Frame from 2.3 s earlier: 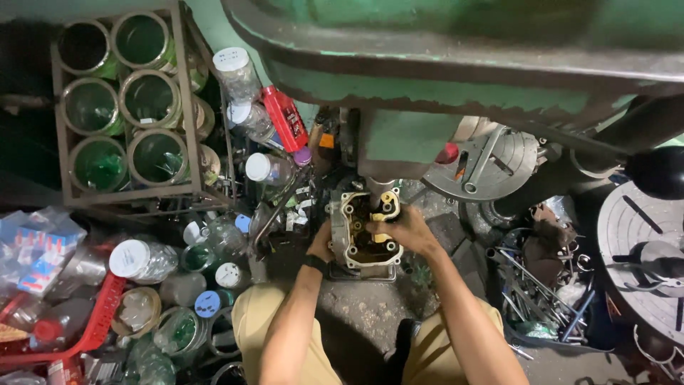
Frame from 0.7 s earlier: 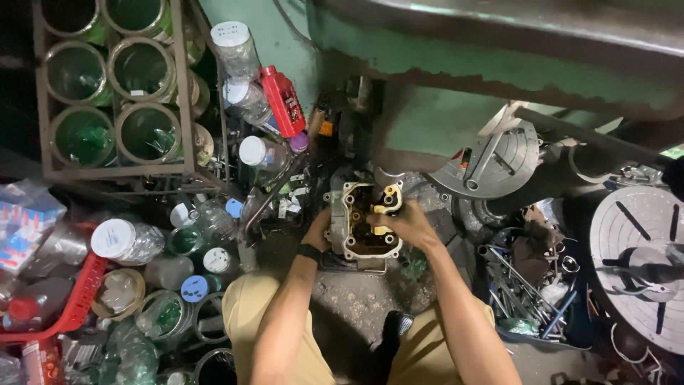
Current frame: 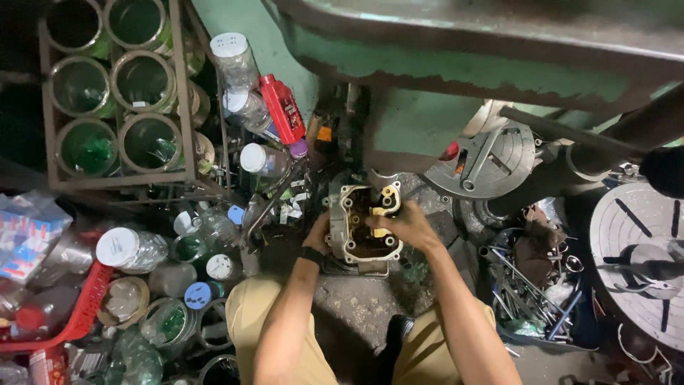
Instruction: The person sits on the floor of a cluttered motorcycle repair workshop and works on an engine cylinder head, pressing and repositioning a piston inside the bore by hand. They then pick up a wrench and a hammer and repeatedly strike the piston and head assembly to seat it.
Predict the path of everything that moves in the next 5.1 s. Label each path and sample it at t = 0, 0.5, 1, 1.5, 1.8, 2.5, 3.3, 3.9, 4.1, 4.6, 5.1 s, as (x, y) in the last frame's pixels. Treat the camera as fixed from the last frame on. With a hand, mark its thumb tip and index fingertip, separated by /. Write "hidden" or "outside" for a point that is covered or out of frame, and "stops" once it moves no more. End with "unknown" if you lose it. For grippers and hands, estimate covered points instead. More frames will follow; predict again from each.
left hand: (338, 207)/(348, 210) (338, 208)/(349, 211) (340, 207)/(347, 211) (338, 208)/(345, 210) (339, 210)/(346, 211) (333, 204)/(344, 207) (333, 207)/(341, 210) (332, 207)/(342, 209) (333, 208)/(344, 211) (316, 200)/(341, 197) (320, 203)/(341, 205)

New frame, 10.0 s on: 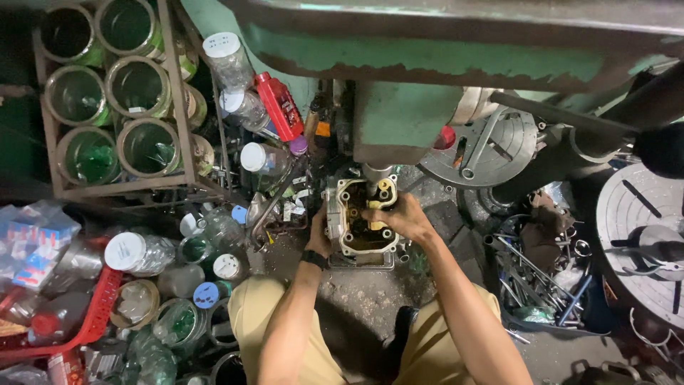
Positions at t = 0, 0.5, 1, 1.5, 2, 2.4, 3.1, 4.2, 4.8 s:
left hand: (325, 201)/(342, 204) (325, 200)/(342, 203) (325, 199)/(343, 201) (319, 205)/(340, 205) (321, 208)/(334, 208) (319, 203)/(338, 204) (322, 205)/(342, 203) (320, 202)/(337, 201) (350, 162)/(357, 147)

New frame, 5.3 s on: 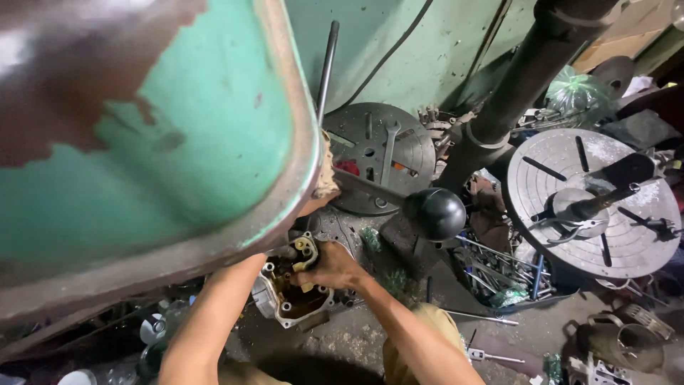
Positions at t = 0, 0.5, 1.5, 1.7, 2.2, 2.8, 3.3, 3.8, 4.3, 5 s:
left hand: (304, 203)/(312, 183) (314, 205)/(333, 186) (238, 267)/(270, 254) (245, 265)/(273, 255) (242, 267)/(277, 258) (240, 268)/(273, 258) (244, 266)/(275, 257) stops
right hand: (296, 284)/(298, 253) (292, 282)/(298, 252) (287, 283)/(287, 259) (287, 282)/(288, 261) (285, 285)/(287, 262) (284, 284)/(285, 263) (286, 283)/(287, 265) (286, 284)/(286, 263) stops

